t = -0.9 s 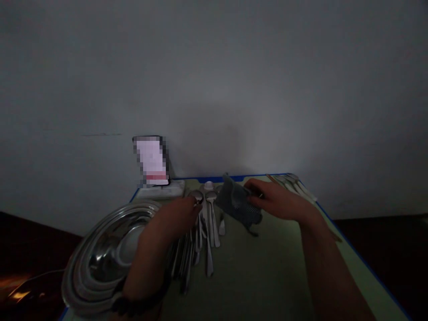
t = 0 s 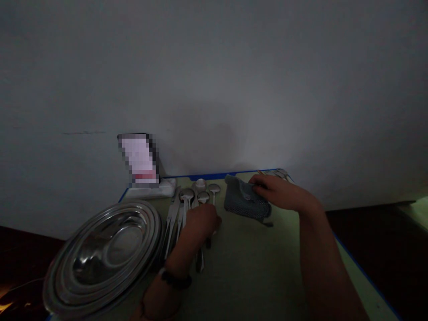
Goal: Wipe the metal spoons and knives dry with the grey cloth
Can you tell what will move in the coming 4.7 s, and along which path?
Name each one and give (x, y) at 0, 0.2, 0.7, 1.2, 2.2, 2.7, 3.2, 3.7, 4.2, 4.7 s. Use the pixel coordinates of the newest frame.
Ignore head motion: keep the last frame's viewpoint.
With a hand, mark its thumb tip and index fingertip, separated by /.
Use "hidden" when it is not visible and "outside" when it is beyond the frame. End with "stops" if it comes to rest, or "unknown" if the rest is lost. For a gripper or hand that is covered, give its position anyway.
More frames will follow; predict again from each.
grey cloth: (246, 200) (247, 199) (246, 199) (244, 175) (233, 167) (227, 167) (228, 166) (232, 169) (236, 171) (227, 168)
round metal spoon: (214, 205) (213, 205) (210, 202) (203, 183) (215, 185) (224, 206) (221, 199) (207, 172) (210, 174) (211, 190)
left hand: (215, 218)/(211, 218) (214, 219)/(211, 220) (210, 214)/(206, 218) (193, 193)/(190, 204) (216, 193)/(222, 179) (219, 199)/(220, 205) (223, 207)/(220, 214) (201, 185)/(201, 193) (202, 189)/(202, 196) (209, 198)/(215, 201)
right hand: (256, 188)/(250, 191) (257, 188)/(251, 191) (255, 188)/(250, 191) (260, 164)/(255, 166) (242, 158)/(241, 159) (234, 165)/(237, 158) (235, 162)/(237, 157) (250, 161)/(244, 158) (250, 162)/(243, 155) (232, 163)/(231, 158)

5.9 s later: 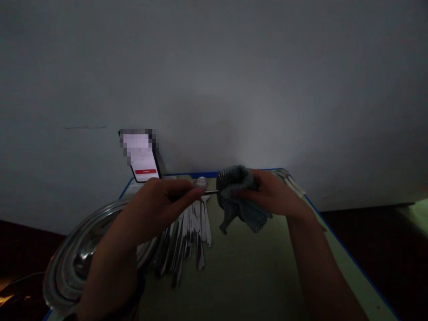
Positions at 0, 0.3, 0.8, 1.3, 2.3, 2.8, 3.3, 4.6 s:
grey cloth: (241, 196) (239, 180) (245, 170) (228, 156) (236, 162) (225, 169) (229, 166) (229, 174)
round metal spoon: (214, 192) (215, 182) (219, 182) (210, 190) (216, 201) (209, 207) (214, 201) (203, 170)
left hand: (201, 193)/(194, 206) (200, 185)/(197, 194) (213, 187)/(209, 201) (210, 203)/(211, 199) (209, 243)/(220, 222) (205, 230)/(213, 215) (203, 235)/(214, 233) (182, 178)/(176, 196)
right hand: (235, 194)/(228, 187) (236, 168)/(232, 160) (254, 159)/(245, 159) (240, 142)/(234, 140) (242, 151)/(234, 150) (232, 154)/(221, 154) (242, 149)/(235, 145) (232, 157)/(230, 150)

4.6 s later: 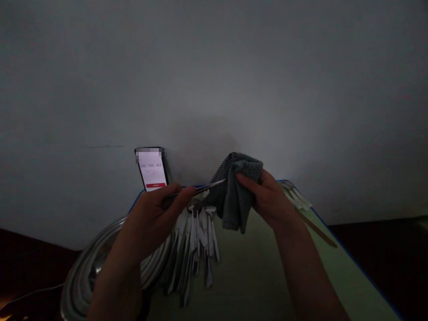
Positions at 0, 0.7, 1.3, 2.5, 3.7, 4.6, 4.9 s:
grey cloth: (236, 188) (250, 197) (268, 206) (253, 206) (254, 231) (246, 175) (245, 177)
round metal spoon: (213, 185) (221, 189) (231, 202) (220, 192) (220, 214) (227, 206) (229, 208)
left hand: (195, 192)/(189, 208) (202, 198)/(194, 209) (219, 211)/(209, 226) (183, 197)/(179, 214) (215, 214)/(211, 223) (230, 220)/(226, 224) (222, 236)/(220, 230)
right hand: (239, 173)/(236, 166) (249, 188)/(245, 179) (257, 198)/(255, 197) (247, 196)/(242, 192) (237, 226)/(231, 225) (256, 158)/(250, 156) (251, 160)/(248, 155)

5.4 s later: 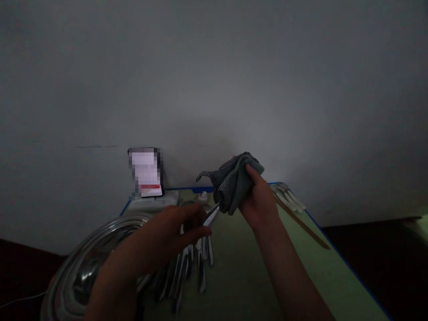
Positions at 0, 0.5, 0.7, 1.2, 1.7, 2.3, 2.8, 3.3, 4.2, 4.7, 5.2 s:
grey cloth: (235, 181) (227, 189) (222, 193) (231, 222) (242, 225) (260, 229) (245, 232) (258, 224) (255, 220) (237, 227) (257, 223)
round metal spoon: (217, 208) (227, 190) (229, 187) (214, 196) (207, 193) (224, 207) (219, 205) (216, 198) (226, 203) (214, 213) (215, 210)
left hand: (210, 231)/(203, 233) (206, 225)/(198, 224) (205, 217)/(197, 218) (192, 196)/(190, 182) (182, 187)/(184, 187) (201, 217)/(205, 187) (208, 210)/(221, 196) (184, 190)/(188, 183) (208, 210)/(208, 191) (216, 208)/(213, 226) (189, 204)/(194, 219)
right hand: (245, 166)/(241, 160) (243, 167)/(236, 170) (239, 169)/(233, 170) (214, 202)/(210, 209) (226, 209)/(223, 217) (238, 215)/(246, 225) (222, 217)/(223, 223) (234, 210)/(243, 217) (236, 213)/(239, 213) (221, 224)/(225, 225) (236, 216)/(243, 218)

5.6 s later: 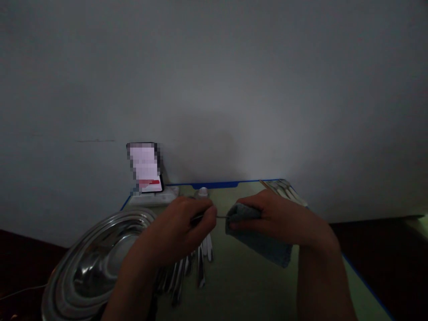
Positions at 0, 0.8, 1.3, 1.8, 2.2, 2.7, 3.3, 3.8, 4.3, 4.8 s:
grey cloth: (257, 235) (251, 226) (242, 236) (259, 219) (237, 224) (253, 220) (251, 224) (243, 223) (239, 185) (233, 181)
round metal spoon: (221, 217) (208, 210) (210, 217) (211, 207) (209, 211) (200, 205) (191, 201) (191, 184) (188, 174) (198, 175)
left hand: (216, 212)/(209, 230) (193, 206)/(178, 229) (203, 210)/(191, 230) (192, 202)/(179, 224) (204, 204)/(193, 225) (182, 198)/(172, 221) (203, 205)/(209, 197) (208, 191)/(213, 191) (191, 179)/(193, 195) (191, 187)/(197, 193)
right hand: (232, 228)/(240, 230) (230, 218)/(241, 224) (221, 227)/(228, 232) (240, 207)/(247, 213) (221, 217)/(227, 220) (236, 209)/(239, 213) (233, 206)/(237, 215) (228, 206)/(229, 215) (254, 160)/(237, 165) (243, 161)/(229, 162)

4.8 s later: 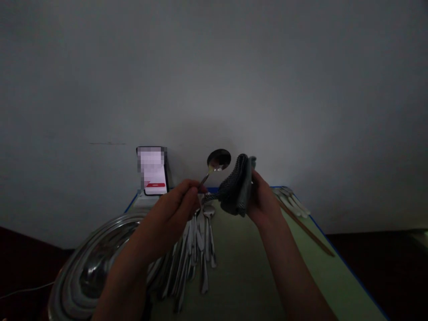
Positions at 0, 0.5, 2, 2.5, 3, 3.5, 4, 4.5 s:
grey cloth: (237, 185) (235, 179) (233, 178) (248, 211) (249, 237) (233, 234) (244, 197) (236, 181)
round metal spoon: (205, 179) (215, 189) (217, 195) (216, 206) (216, 224) (214, 223) (215, 201) (215, 198)
left hand: (199, 190)/(203, 197) (208, 197)/(207, 200) (217, 205)/(220, 212) (199, 209)/(190, 224) (209, 221)/(197, 238) (216, 223)/(211, 236) (197, 203)/(192, 218) (214, 192)/(211, 208)
right hand: (247, 167)/(233, 167) (248, 165)/(241, 168) (234, 171)/(232, 169) (247, 208)/(239, 209) (242, 237)/(237, 242) (223, 238)/(223, 245) (237, 189)/(234, 191) (247, 171)/(229, 180)

